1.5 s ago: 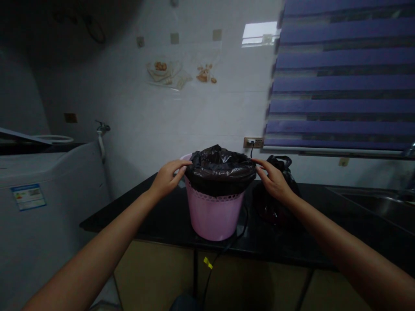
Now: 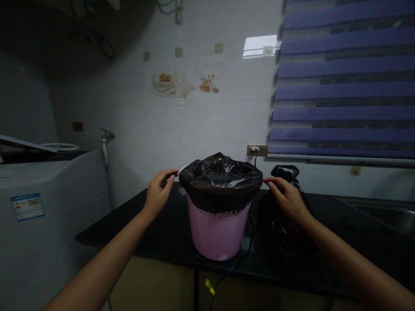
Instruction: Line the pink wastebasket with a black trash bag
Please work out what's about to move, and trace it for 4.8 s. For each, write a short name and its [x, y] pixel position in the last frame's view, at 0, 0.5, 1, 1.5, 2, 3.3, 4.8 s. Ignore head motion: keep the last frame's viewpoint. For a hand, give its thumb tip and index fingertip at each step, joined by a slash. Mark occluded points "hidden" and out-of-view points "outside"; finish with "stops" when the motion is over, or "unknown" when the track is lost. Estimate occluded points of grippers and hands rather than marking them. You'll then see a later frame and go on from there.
left hand: [174, 176]/[178, 173] [191, 163]/[187, 166] [189, 166]/[187, 168] [183, 163]/[183, 163] [181, 164]/[179, 164] [176, 170]/[176, 167] [177, 182]/[177, 176]
right hand: [268, 181]/[263, 181] [259, 165]/[259, 172] [256, 168]/[259, 173] [255, 168]/[255, 171] [255, 166]/[257, 173] [260, 174]/[259, 184] [259, 182]/[264, 182]

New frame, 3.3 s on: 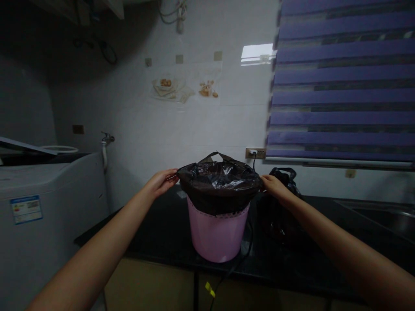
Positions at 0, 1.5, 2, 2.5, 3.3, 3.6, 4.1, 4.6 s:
left hand: [176, 173]/[177, 169] [177, 184]/[177, 178] [176, 186]/[176, 180] [176, 184]/[175, 181] [207, 191]/[212, 174] [206, 193]/[209, 180] [206, 195]/[208, 183] [203, 197]/[207, 179]
right hand: [258, 176]/[257, 185] [257, 184]/[262, 184] [257, 185]/[264, 190] unknown

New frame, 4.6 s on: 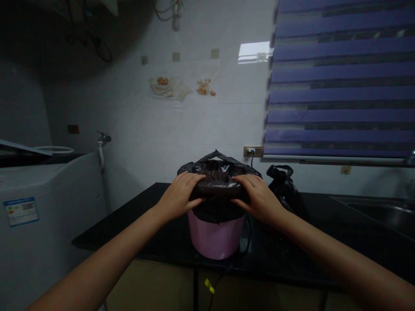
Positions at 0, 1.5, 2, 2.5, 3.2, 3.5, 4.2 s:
left hand: [202, 196]/[205, 178] [215, 193]/[215, 184] [216, 196]/[206, 194] [217, 189]/[211, 191] [212, 153]/[210, 159] [209, 152]/[207, 157] [203, 153]/[200, 156]
right hand: [233, 197]/[232, 179] [225, 193]/[220, 183] [224, 192]/[230, 195] [225, 192]/[226, 193] [231, 155]/[231, 163] [232, 152]/[234, 160] [231, 153]/[231, 157]

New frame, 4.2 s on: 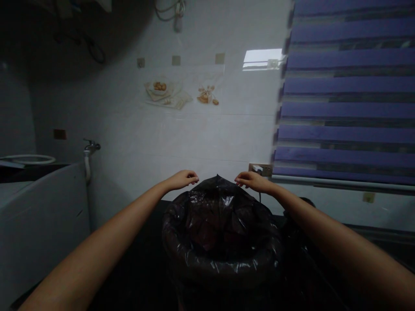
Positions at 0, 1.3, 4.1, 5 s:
black trash bag liner: [221, 238] [222, 239] [222, 249] [220, 246]
left hand: [199, 179]/[197, 182] [200, 180]/[199, 183] [186, 201]/[189, 203] unknown
right hand: [236, 180]/[235, 184] [235, 185]/[237, 188] [253, 202]/[248, 207] [263, 220]/[262, 224]

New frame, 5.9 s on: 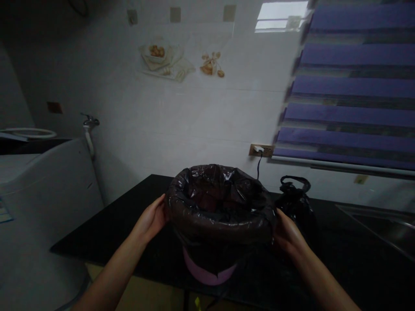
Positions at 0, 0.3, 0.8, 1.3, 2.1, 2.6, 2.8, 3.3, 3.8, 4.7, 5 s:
left hand: [167, 197]/[172, 197] [162, 203]/[160, 196] [207, 241]/[212, 221] [204, 241]/[202, 227] [201, 237]/[200, 225] [208, 240]/[215, 218] [209, 239]/[215, 225] [209, 240]/[216, 219] [232, 178]/[232, 175] [240, 177]/[240, 176] [237, 176]/[236, 175]
right hand: [266, 206]/[265, 206] [287, 201]/[286, 200] [246, 238]/[239, 224] [247, 243]/[252, 238] [244, 246]/[240, 231] [268, 233]/[251, 210] [265, 235]/[254, 216] [266, 233]/[250, 210] [267, 213]/[256, 206] [268, 221]/[257, 213] [268, 224]/[256, 213]

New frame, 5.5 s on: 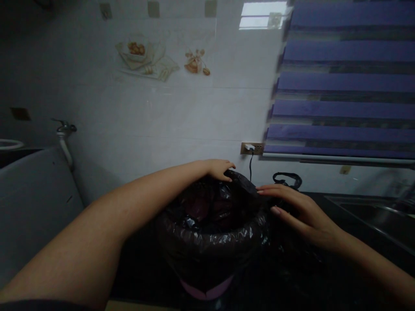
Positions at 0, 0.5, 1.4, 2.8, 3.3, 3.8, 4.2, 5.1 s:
left hand: [230, 181]/[235, 169] [241, 188]/[246, 181] [244, 188]/[244, 181] [244, 189]/[246, 180] [244, 189]/[247, 180] [242, 189]/[246, 181] [242, 186]/[247, 167] [213, 169]/[212, 162]
right hand: [270, 207]/[256, 194] [265, 202]/[256, 189] [271, 202]/[261, 189] [270, 201]/[252, 202] [267, 197]/[250, 203] [261, 190]/[245, 192] [263, 192]/[247, 197] [225, 168]/[223, 165]

